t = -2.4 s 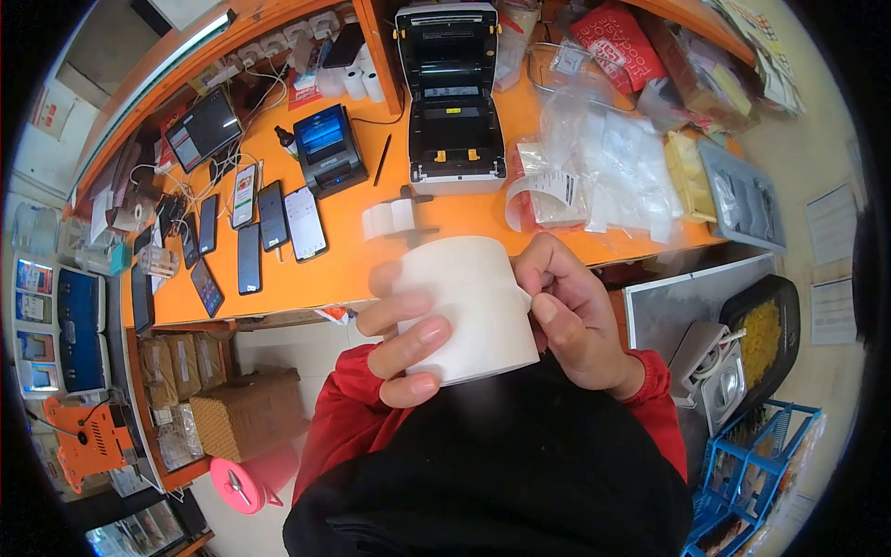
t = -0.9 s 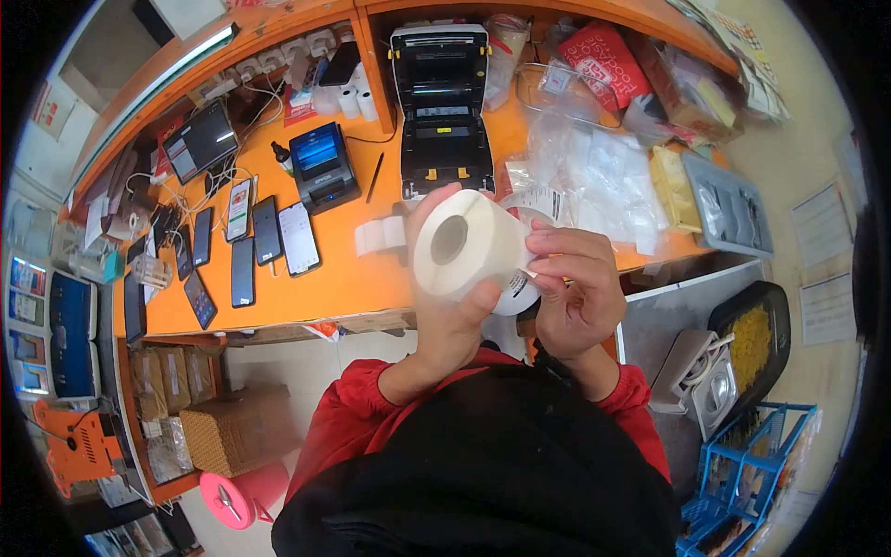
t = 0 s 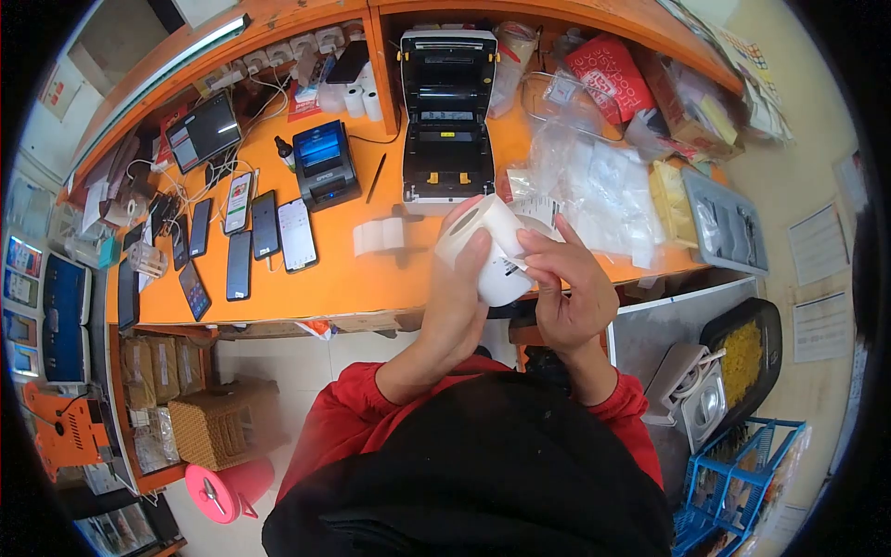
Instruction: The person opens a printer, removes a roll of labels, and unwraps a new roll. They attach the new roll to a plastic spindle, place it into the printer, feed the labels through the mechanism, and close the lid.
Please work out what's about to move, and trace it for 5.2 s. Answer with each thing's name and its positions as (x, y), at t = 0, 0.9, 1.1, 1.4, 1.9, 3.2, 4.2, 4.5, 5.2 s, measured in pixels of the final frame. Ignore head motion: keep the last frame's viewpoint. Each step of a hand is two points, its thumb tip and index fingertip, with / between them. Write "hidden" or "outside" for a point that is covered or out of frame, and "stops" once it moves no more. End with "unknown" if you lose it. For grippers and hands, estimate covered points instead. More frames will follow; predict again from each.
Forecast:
large white label roll: (480, 237) (448, 240) (439, 241) (436, 238) (412, 215) (331, 250) (336, 215) stops
small, nearly used-up label roll: (381, 235) (381, 235) (381, 235) (381, 235) (381, 235) (381, 235) (423, 220) (439, 234) (411, 193)
black plastic spindle: (412, 223) (412, 223) (412, 223) (412, 223) (412, 223) (412, 223) (459, 225) (479, 224) (440, 214)
flat black spindle end plate: hidden hidden hidden hidden hidden hidden hidden (405, 226) (379, 212)
white printed wrapper strip: (504, 281) (470, 262) (463, 261) (460, 258) (544, 289) hidden hidden hidden hidden
left hand: (480, 231)/(480, 203) (445, 214)/(467, 212) (439, 216)/(462, 213) (441, 211)/(464, 210) (394, 196)/(415, 192) (350, 249)/(323, 242) (391, 233)/(354, 191) (400, 224)/(406, 212) (361, 201)/(396, 214)
right hand: (524, 262)/(533, 254) (483, 254)/(486, 244) (472, 257)/(473, 247) (478, 270)/(469, 255) (547, 267)/(550, 259) (393, 273)/(393, 246) (462, 213)/(450, 204) (474, 206)/(453, 208) (430, 231)/(430, 192)

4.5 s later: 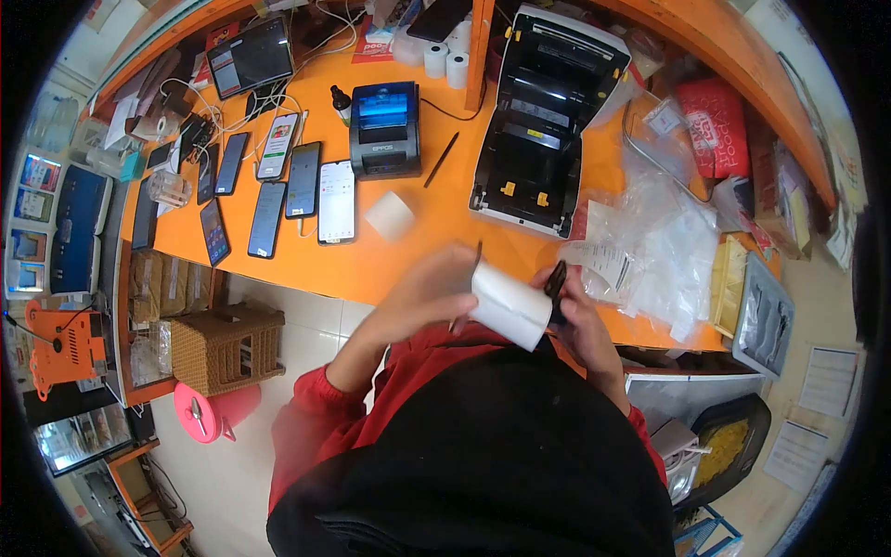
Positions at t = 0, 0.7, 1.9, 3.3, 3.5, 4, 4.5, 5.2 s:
large white label roll: (390, 216) (390, 216) (391, 216) (469, 257) (484, 256) (516, 270) (531, 273) (570, 275)
small, nearly used-up label roll: (510, 305) (485, 222) (472, 239) stops
black plastic spindle: (554, 301) (513, 251) (522, 240) (583, 276) (588, 272) (583, 286) (586, 287) (557, 251)
flat black spindle end plate: (472, 274) (439, 233) (506, 242) stops
left hand: (472, 302)/(479, 268) (426, 224)/(462, 248) (408, 229)/(363, 190) (482, 314)/(483, 223) (495, 312)/(498, 217) (525, 330)/(536, 237) (532, 326)/(512, 206) (553, 329)/(568, 201)
right hand: (562, 298)/(535, 279) (496, 281)/(508, 228) (526, 267)/(528, 244) (613, 298)/(601, 274) (620, 282)/(605, 268) (590, 286)/(595, 248) (562, 315)/(557, 237) (617, 263)/(552, 255)

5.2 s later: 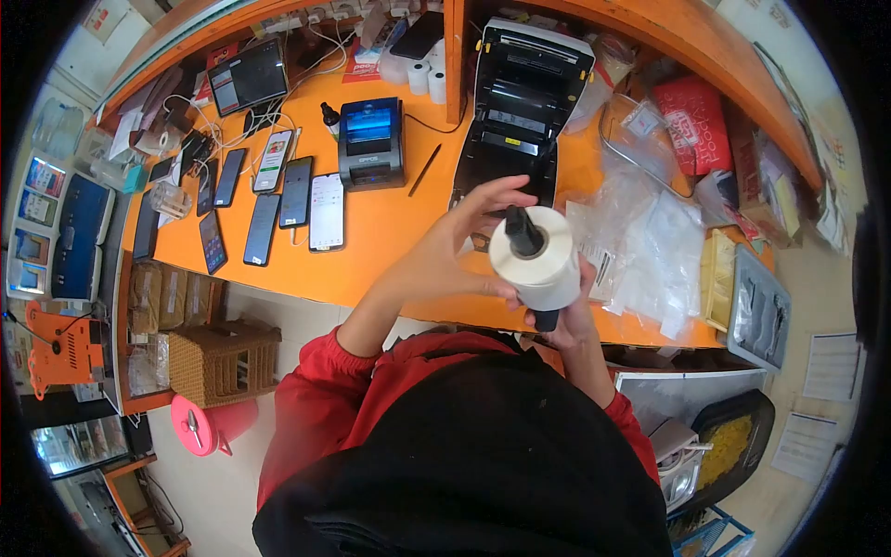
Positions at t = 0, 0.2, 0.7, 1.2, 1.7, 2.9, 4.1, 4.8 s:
large white label roll: (536, 258) (530, 262) (518, 267) (515, 338) (512, 302) (337, 336) (359, 287) (442, 265)
black plastic spindle: (526, 240) (518, 235) (493, 241) (536, 293) (490, 322) (374, 338) (405, 284) (498, 263)
flat black spindle end plate: (484, 242) (484, 242) (484, 242) (484, 242) (484, 242) (480, 236) (493, 283) (549, 248)
left hand: (514, 301)/(523, 183) (529, 309)/(546, 205) (514, 287)/(504, 226) (522, 324)/(532, 271) (524, 263)/(526, 268) (274, 353)/(326, 308) (294, 289)/(337, 253) (382, 248)/(443, 244)
right hand: (584, 245)/(519, 242) (580, 254)/(509, 262) (557, 256)/(494, 278) (544, 269)/(532, 250) (552, 266)/(542, 269) (474, 251)/(478, 230) (506, 287)/(514, 277) (554, 264)/(543, 225)

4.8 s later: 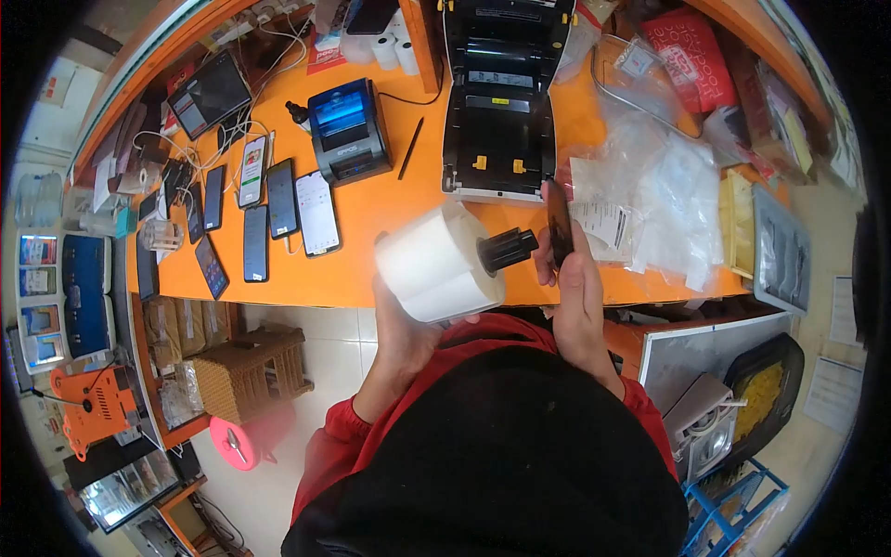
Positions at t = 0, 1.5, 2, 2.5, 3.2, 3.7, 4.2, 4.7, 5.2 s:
large white label roll: (439, 263) (517, 220) (532, 191) (526, 129) (504, 102) stops
black plastic spindle: (503, 251) (574, 220) (583, 194) (571, 127) (471, 98) stops
flat black spindle end plate: (558, 226) (564, 210) (574, 193) (563, 127) (533, 104) stops
left hand: (368, 259)/(437, 238) (488, 224)/(499, 175) (486, 169)/(498, 161) (490, 115)/(492, 106) (480, 94)/(481, 90) (476, 91)/(483, 89) (475, 89)/(476, 77) (466, 101)/(454, 92) (466, 102)/(458, 98)
right hand: (567, 251)/(548, 203) (556, 233)/(554, 212) (573, 203)/(571, 194) (561, 138)/(557, 127) (533, 107)/(533, 102) stops

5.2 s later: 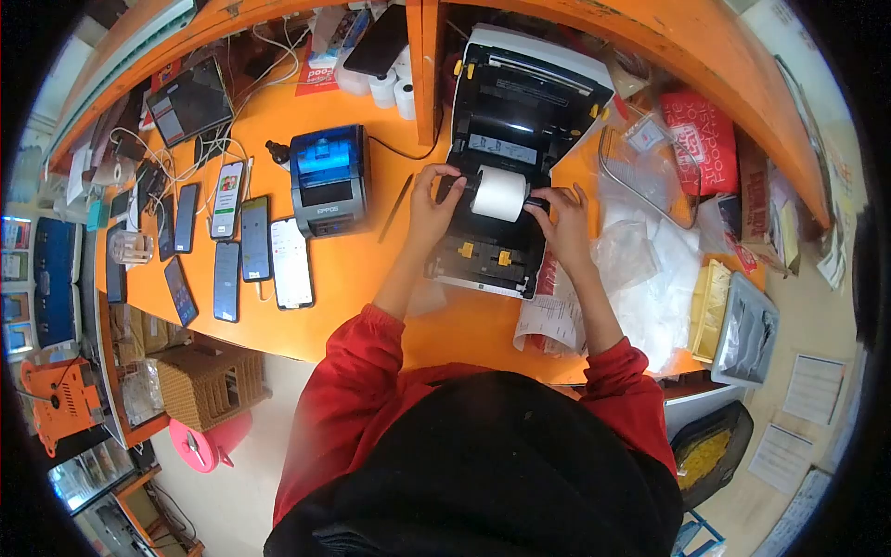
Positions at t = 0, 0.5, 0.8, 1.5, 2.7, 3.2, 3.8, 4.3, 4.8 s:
left hand: (464, 182)/(456, 175) (475, 229)/(468, 206) (476, 228)/(468, 206) (463, 239)/(465, 227) (471, 247)/(470, 239) (456, 286)/(462, 270) (464, 292)/(473, 270) (461, 298)/(471, 274) (455, 302)/(471, 275)
right hand: (532, 206)/(536, 193) (518, 228)/(530, 215) (512, 236)/(519, 225) (493, 252)/(494, 241) (495, 282)/(486, 257) (500, 293)/(488, 267) (505, 299)/(490, 268) (499, 310)/(488, 276) (496, 312)/(487, 278)

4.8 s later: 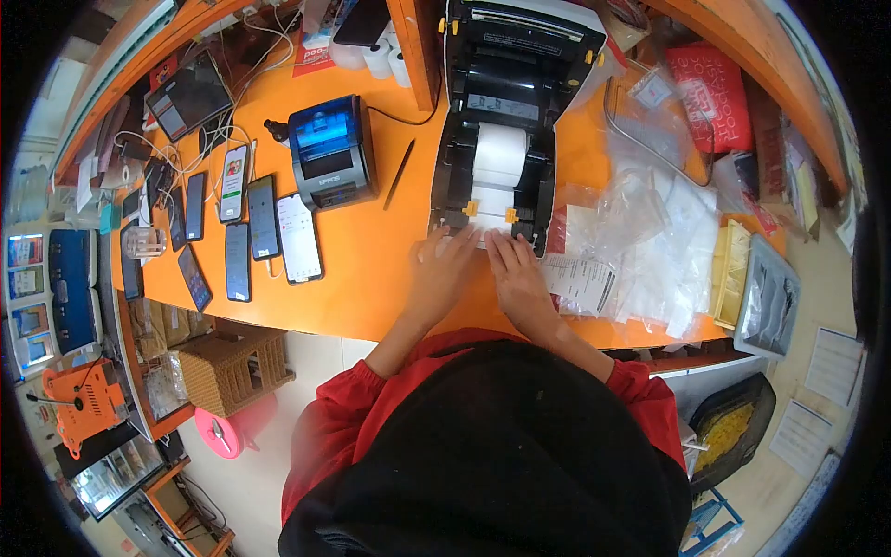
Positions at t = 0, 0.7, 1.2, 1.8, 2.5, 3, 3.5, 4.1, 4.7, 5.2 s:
left hand: (462, 264)/(476, 234) (459, 270)/(474, 241) (469, 269)/(478, 235) (469, 278)/(479, 244) (462, 293)/(476, 263) (475, 284)/(482, 250) (485, 273)/(486, 239) (491, 270)/(491, 235) stops
right hand: (504, 272)/(492, 236) (501, 279)/(491, 241) (490, 273)/(492, 233) (489, 287)/(491, 244) (492, 293)/(486, 258) (546, 165)/(545, 133) (505, 234)/(498, 212) (508, 227)/(499, 200) (531, 15)/outside (536, 39)/(556, 8)

